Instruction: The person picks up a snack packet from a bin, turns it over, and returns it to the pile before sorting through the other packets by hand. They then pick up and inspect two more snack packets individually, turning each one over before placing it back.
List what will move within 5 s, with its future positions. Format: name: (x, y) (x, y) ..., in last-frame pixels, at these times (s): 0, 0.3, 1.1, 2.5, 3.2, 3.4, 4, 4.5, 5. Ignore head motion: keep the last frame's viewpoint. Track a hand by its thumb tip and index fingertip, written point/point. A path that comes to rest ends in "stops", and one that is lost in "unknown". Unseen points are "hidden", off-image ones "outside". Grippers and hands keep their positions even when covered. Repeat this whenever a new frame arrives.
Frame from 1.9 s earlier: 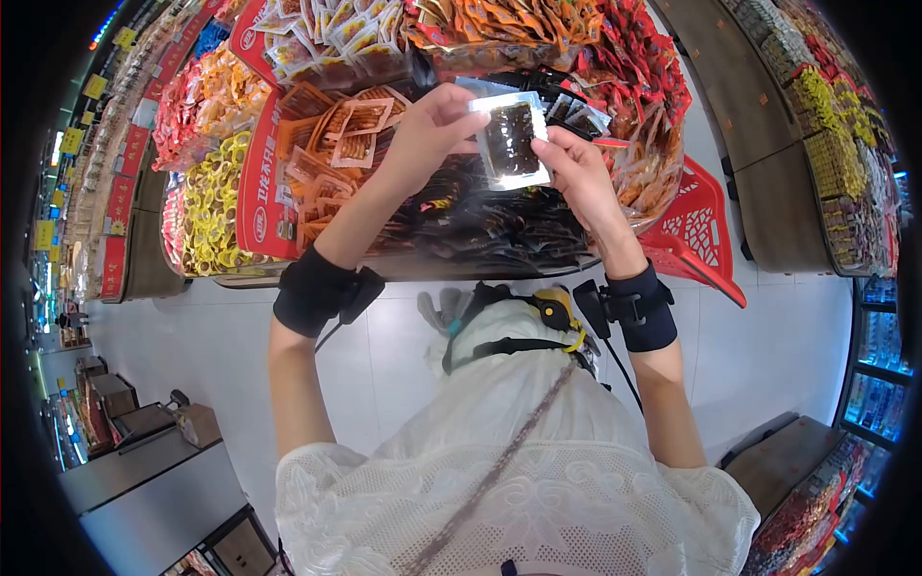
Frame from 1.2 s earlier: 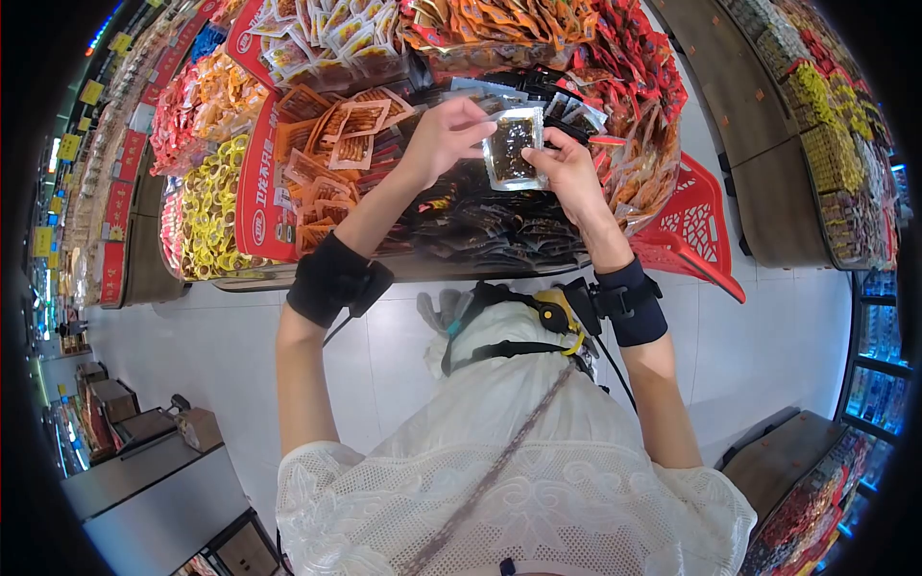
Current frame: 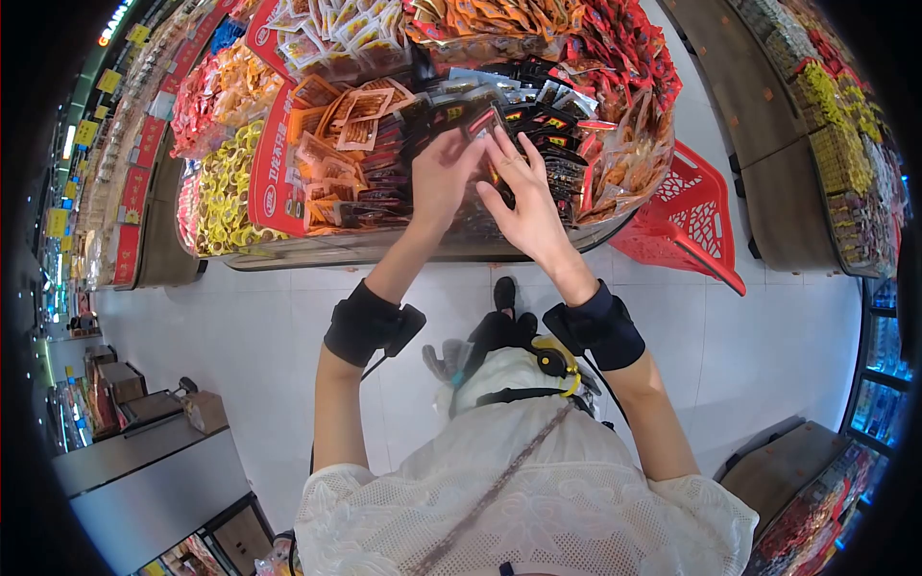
black snack packet with yellow label: (481, 137) (481, 154) (457, 146) (470, 124) (481, 117) (482, 124) (478, 130) (475, 126) (472, 114)
left hand: (478, 141)/(477, 132) (460, 143)/(466, 136) (441, 127)/(453, 125) (448, 110)/(448, 103) (460, 136)/(466, 128) (462, 142)/(470, 129) (459, 148)/(468, 137) (451, 141)/(457, 134) (409, 154)/(416, 148)
right hand: (486, 188)/(489, 141) (504, 146)/(504, 135) (475, 139)/(470, 133) (498, 120)/(493, 118) (500, 102)/(497, 99) (497, 106)/(491, 104) (493, 112)/(486, 112) (493, 112)/(488, 111) (489, 107)/(494, 106)

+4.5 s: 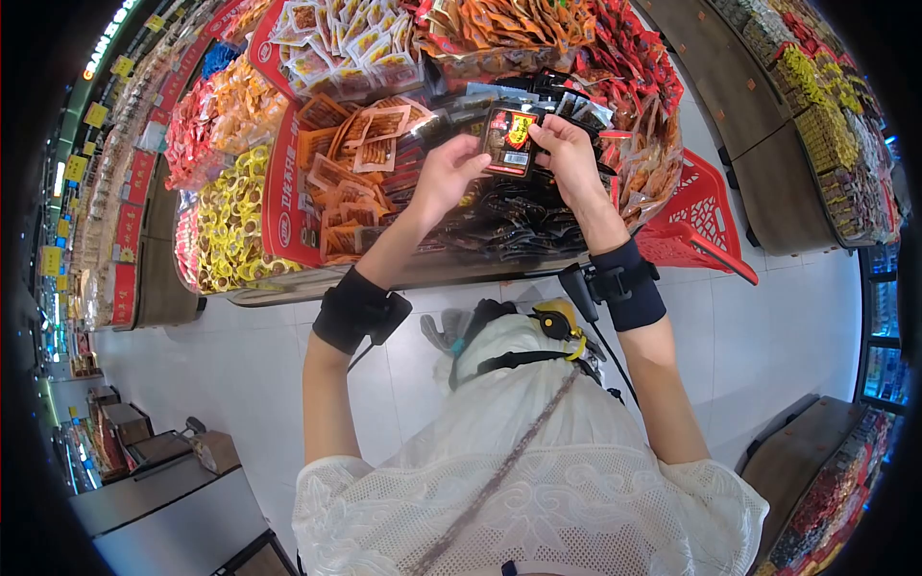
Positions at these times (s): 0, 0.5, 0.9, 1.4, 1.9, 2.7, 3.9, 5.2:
black snack packet with yellow label: (510, 141) (508, 128) (487, 146) (468, 170) (462, 184) hidden hidden hidden
black snack packet with yellow label: hidden hidden hidden hidden hidden hidden (475, 200) (501, 178)
left hand: (487, 157)/(491, 150) (441, 173)/(447, 166) (441, 198)/(452, 185) (449, 216)/(456, 203) (455, 215)/(447, 197) (455, 216)/(454, 207) (469, 191)/(463, 183) (474, 152)/(484, 147)
right hand: (528, 126)/(522, 125) (527, 121)/(530, 119) (509, 141)/(512, 137) (482, 166)/(484, 153) (477, 180)/(476, 173) (480, 175)/(477, 171) (555, 171)/(551, 167) (522, 167)/(515, 163)

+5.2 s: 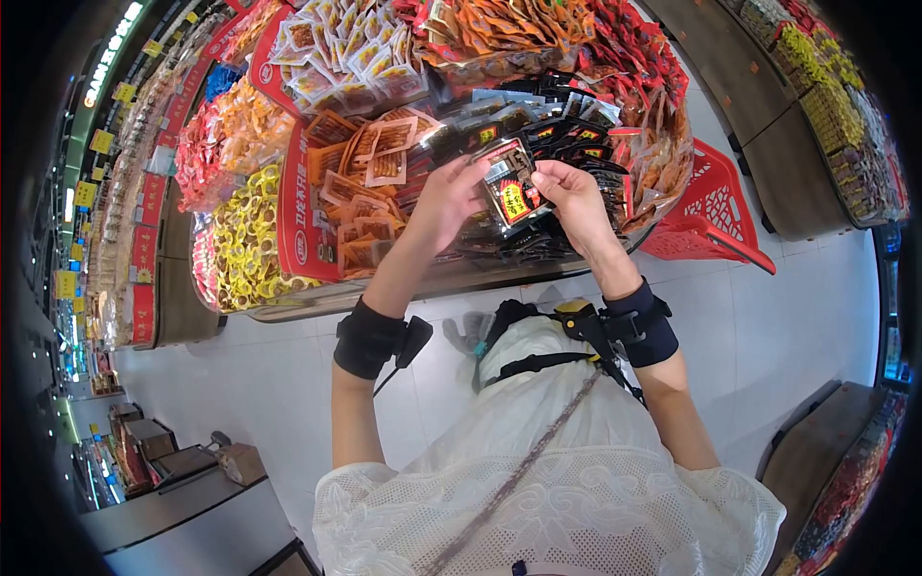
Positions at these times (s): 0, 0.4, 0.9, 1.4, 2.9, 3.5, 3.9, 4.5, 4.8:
black snack packet with yellow label: (513, 186) (504, 163) (512, 176) (524, 170) (530, 172) (530, 175) stops
left hand: (483, 161)/(493, 156) (470, 151)/(480, 146) (475, 168)/(485, 157) (496, 179)/(499, 173) (505, 190)/(513, 182) (507, 196)/(516, 185) stops
right hand: (533, 174)/(525, 170) (544, 165)/(531, 162) (542, 167)/(532, 167) (559, 142)/(550, 145) (557, 146)/(550, 153) (556, 147)/(551, 156) stops

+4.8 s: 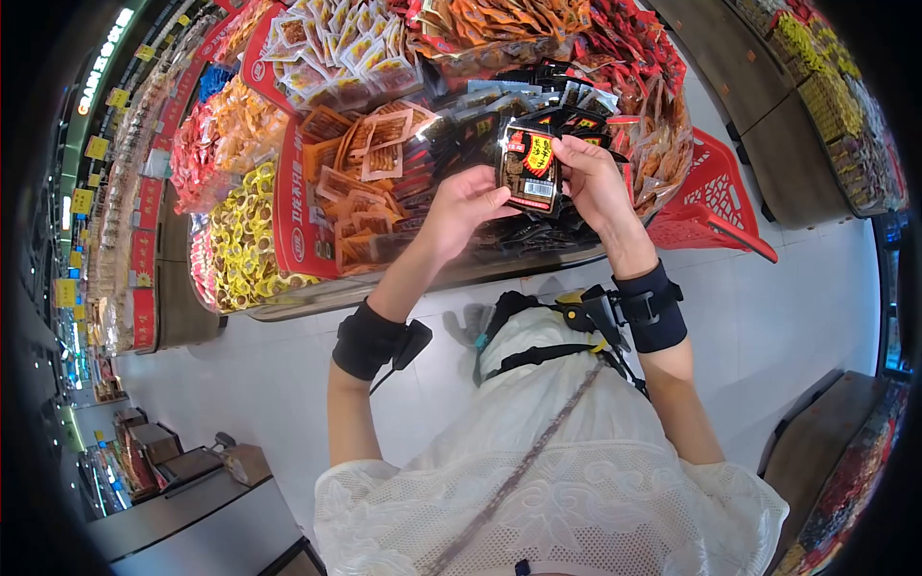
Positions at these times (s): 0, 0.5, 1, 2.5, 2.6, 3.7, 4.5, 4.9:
black snack packet with yellow label: (530, 168) (518, 172) (530, 186) (479, 225) (483, 229) hidden hidden hidden
left hand: (507, 188)/(514, 179) (489, 185)/(486, 168) (465, 244)/(464, 234) (473, 239)/(462, 222) (475, 245)/(465, 229) (491, 241)/(488, 231) (464, 156)/(465, 154) (473, 157)/(481, 152)
right hand: (556, 142)/(554, 144) (535, 159)/(534, 144) (554, 181)/(556, 169) (495, 220)/(490, 216) (495, 221)/(489, 214) (550, 198)/(544, 189) (528, 177)/(520, 166) (530, 181)/(520, 173)

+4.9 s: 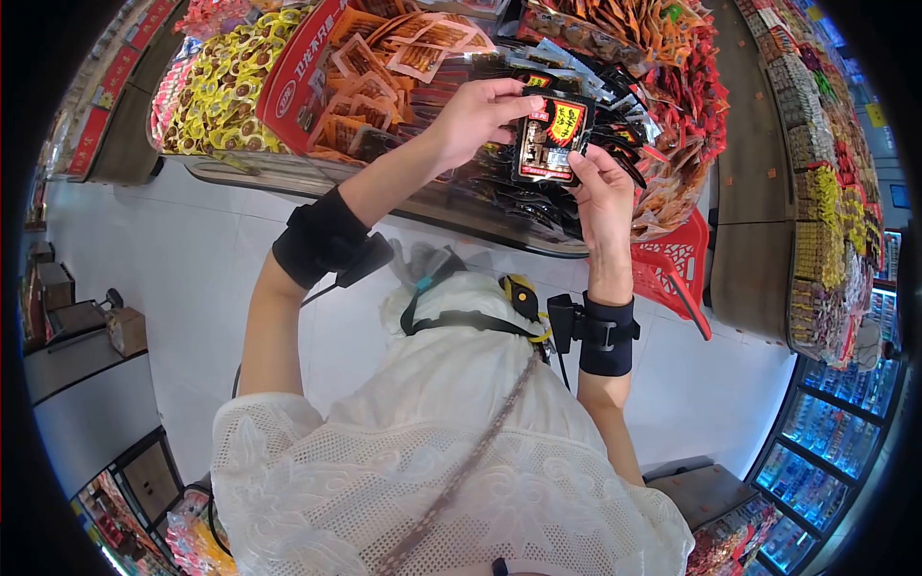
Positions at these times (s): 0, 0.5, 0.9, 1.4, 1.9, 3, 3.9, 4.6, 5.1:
black snack packet with yellow label: (553, 137) (552, 136) (555, 140) (554, 139) (556, 137) (560, 137) (571, 144) (561, 157) (560, 159)
left hand: (539, 102)/(542, 102) (540, 99)/(542, 103) (541, 102)/(543, 103) (542, 102)/(542, 107) (542, 102)/(543, 104) (541, 123)/(543, 116) (549, 140)/(550, 107) (542, 158)/(543, 133) (546, 160)/(544, 134)
right hand: (575, 154)/(568, 142) (574, 152)/(567, 140) (574, 151)/(570, 144) (571, 154)/(569, 147) (574, 154)/(573, 143) (581, 155)/(582, 141) (598, 147)/(594, 134) (581, 155)/(582, 141) (581, 155)/(582, 143)

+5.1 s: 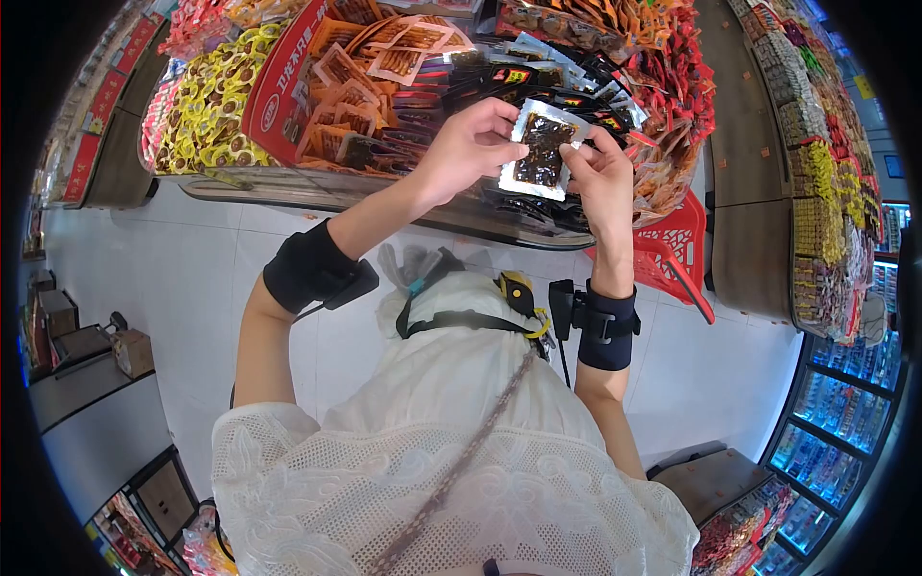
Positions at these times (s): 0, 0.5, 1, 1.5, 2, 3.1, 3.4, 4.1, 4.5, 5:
black snack packet with yellow label: (542, 150) (536, 141) (537, 136) (509, 163) (480, 168) hidden hidden hidden hidden hidden
left hand: (527, 152)/(524, 126) (521, 130)/(523, 114) (516, 123)/(528, 124) (469, 182)/(469, 165) (447, 179)/(450, 168) (485, 196)/(490, 185) (507, 188)/(511, 179) (507, 172)/(505, 164) (533, 203)/(534, 194) (570, 184)/(567, 178)
right hand: (563, 145)/(563, 133) (559, 141)/(559, 122) (573, 136)/(577, 124) (543, 164)/(554, 161) (505, 176)/(509, 171) (598, 183)/(601, 172) (598, 199)/(601, 188) (608, 199)/(610, 190) (618, 222)/(622, 212) (613, 193)/(619, 190)

